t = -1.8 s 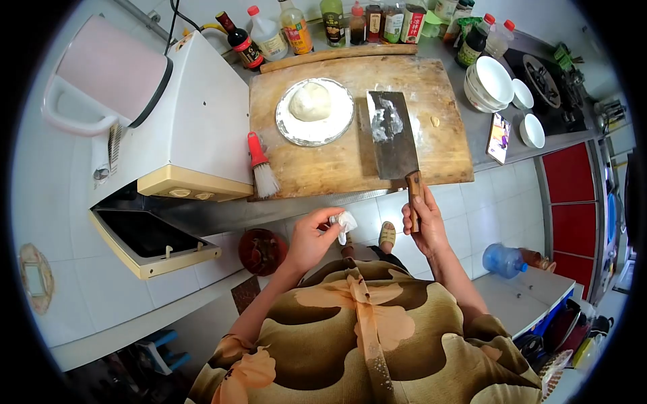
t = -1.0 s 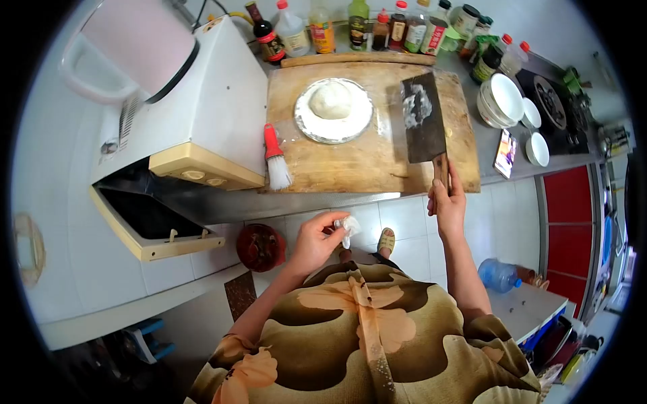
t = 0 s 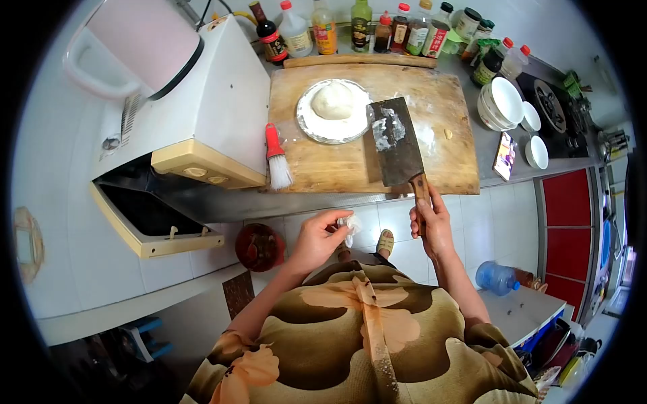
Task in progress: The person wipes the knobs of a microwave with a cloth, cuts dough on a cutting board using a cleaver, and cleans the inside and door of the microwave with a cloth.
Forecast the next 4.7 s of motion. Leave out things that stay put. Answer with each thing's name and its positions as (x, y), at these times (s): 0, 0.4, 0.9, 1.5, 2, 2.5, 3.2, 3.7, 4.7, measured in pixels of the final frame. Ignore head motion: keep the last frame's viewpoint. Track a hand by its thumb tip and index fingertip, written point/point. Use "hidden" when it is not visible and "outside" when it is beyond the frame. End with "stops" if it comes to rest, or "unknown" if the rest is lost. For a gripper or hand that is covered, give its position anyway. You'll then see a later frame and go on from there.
cleaver with wooden handle: (400, 151) (382, 142) (382, 127) (388, 119) (383, 131) (391, 134) (385, 111) (385, 123) (381, 112)
right hand: (418, 199)/(423, 181) (396, 182)/(404, 165) (405, 179)/(413, 153) (407, 175)/(418, 147) (403, 172)/(410, 149) (417, 179)/(421, 159) (410, 166)/(420, 136) (407, 160)/(414, 138) (409, 173)/(418, 140)

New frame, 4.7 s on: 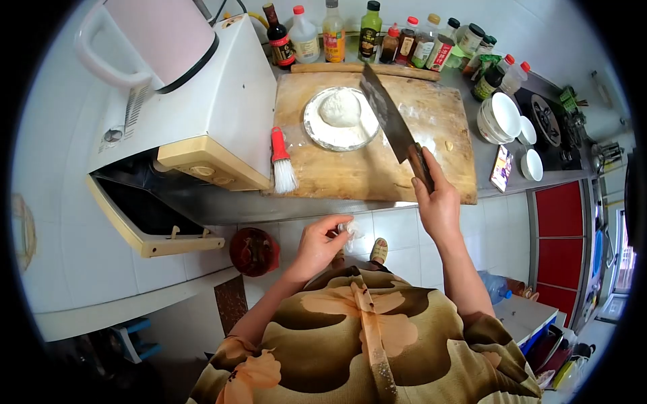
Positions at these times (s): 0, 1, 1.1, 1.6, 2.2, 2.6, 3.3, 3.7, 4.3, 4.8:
cleaver with wooden handle: (391, 122) (389, 149) (394, 150) (383, 127) (367, 117) (368, 103) (378, 101) (371, 98) (374, 101) (418, 93)
crumpled white cloth: (350, 229) (350, 226) (352, 226) (353, 225) (350, 226) (355, 225) (344, 207) (349, 211) stops
left hand: (351, 233)/(352, 219) (351, 230)/(351, 216) (349, 230)/(349, 214) (349, 230)/(352, 216) (350, 229)/(350, 216) (353, 230)/(353, 216) (338, 211)/(340, 197) (346, 217)/(348, 200) stops
right hand: (415, 181)/(426, 151) (418, 178)/(415, 166) (423, 182)/(420, 169) (413, 175)/(417, 149) (406, 183)/(405, 146) (412, 168)/(409, 132) (417, 160)/(418, 128) (415, 138)/(405, 113) (415, 131)/(406, 108) (449, 134)/(450, 120)

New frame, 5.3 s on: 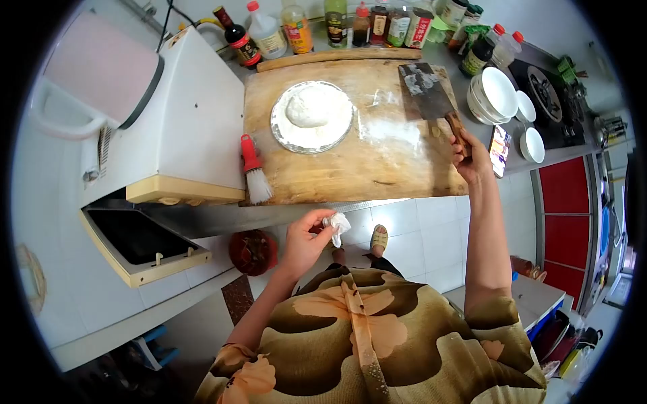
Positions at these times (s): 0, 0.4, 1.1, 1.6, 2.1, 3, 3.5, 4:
crumpled white cloth: (339, 224) (354, 222) (366, 222) (330, 251) (182, 302) (108, 258) (85, 230) hidden
microwave door with yellow frame: (142, 245) (142, 245) (142, 245) (142, 245) (142, 245) (127, 232) (129, 223) (148, 206)
left hand: (331, 227)/(334, 213) (350, 225)/(350, 208) (359, 223)/(358, 207) (326, 249)/(327, 241) (166, 304)/(155, 295) (111, 290)/(109, 283) (66, 251)/(62, 242) (67, 262)/(64, 253)
right hand: (462, 129)/(456, 129) (466, 128)/(466, 127) (462, 142)/(468, 132) (333, 258)/(324, 243) (195, 307)/(173, 296) (112, 262)/(102, 253) (95, 241)/(85, 233) (78, 226)/(76, 221)

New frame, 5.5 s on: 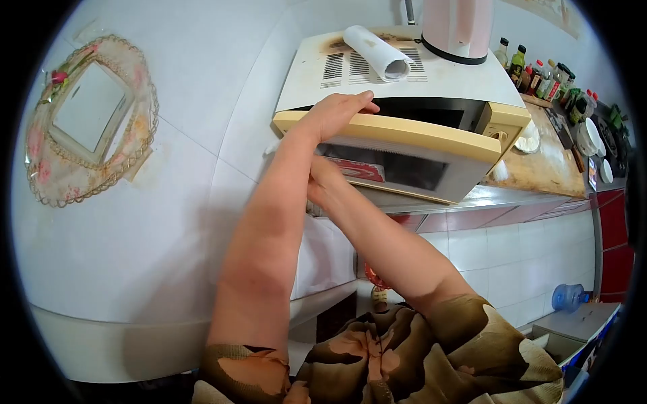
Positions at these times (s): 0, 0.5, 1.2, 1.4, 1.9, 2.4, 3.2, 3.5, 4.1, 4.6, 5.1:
crumpled white cloth: (273, 149) (373, 140) (333, 157) (377, 156) (353, 153) (447, 181) (430, 172) (419, 166) (451, 171) (383, 175) (378, 171)
left hand: (372, 94)/(376, 111) (377, 108)/(367, 115) (391, 124)/(372, 120) stops
right hand: (291, 153)/(294, 152) (386, 142)/(379, 141) (339, 154)/(334, 152) (386, 156)/(380, 154) (361, 152)/(353, 152) (451, 177)/(446, 175) (438, 167)/(430, 165) (425, 165)/(418, 162) (456, 169)/(449, 166) (392, 171)/(387, 171) (391, 167)/(385, 168)

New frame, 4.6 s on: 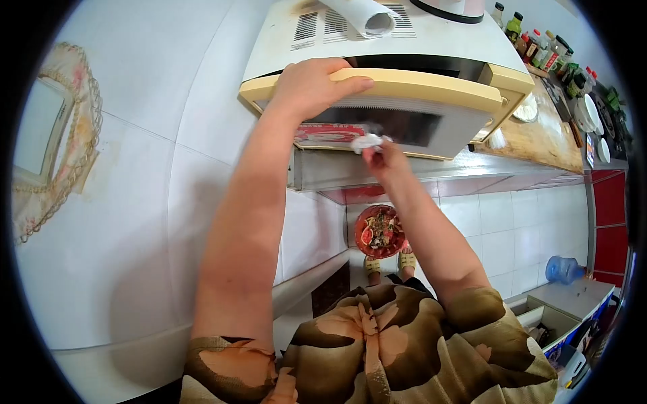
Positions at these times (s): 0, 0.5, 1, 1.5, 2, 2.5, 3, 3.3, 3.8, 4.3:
crumpled white cloth: (368, 142) (362, 138) (380, 139) (403, 152) (457, 157) (451, 153) (443, 125) (415, 127) (400, 131) (388, 133)
right hand: (378, 138)/(373, 138) (377, 133)/(371, 135) (394, 140)/(381, 140) (413, 148)/(408, 146) (465, 159)/(460, 156) (469, 158)/(457, 140) (451, 137)/(449, 129) (420, 135)/(421, 127) (281, 138)/(283, 131) (398, 141)/(398, 133)

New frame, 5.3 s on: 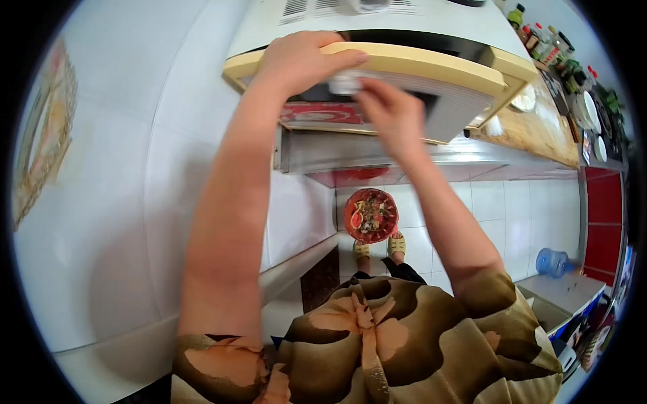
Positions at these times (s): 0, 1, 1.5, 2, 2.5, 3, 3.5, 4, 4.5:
crumpled white cloth: (346, 84) (339, 90) (331, 102) (369, 118) (363, 130) (365, 128) (401, 122) (342, 131) hidden
left hand: (362, 62)/(340, 55) (358, 59)/(338, 55) (360, 58)/(338, 53) (357, 57)/(341, 44) (421, 181)/(423, 172) (476, 246)/(477, 225) (380, 64)/(363, 40) (373, 70)/(361, 46) (380, 72)/(360, 39)
right hand: (360, 95)/(359, 84) (361, 99)/(356, 93) (348, 105)/(344, 102) (382, 121)/(377, 116) (377, 139)/(372, 135) (376, 131)/(373, 127) (410, 127)/(405, 122) (355, 134)/(352, 126) (316, 128)/(316, 127)

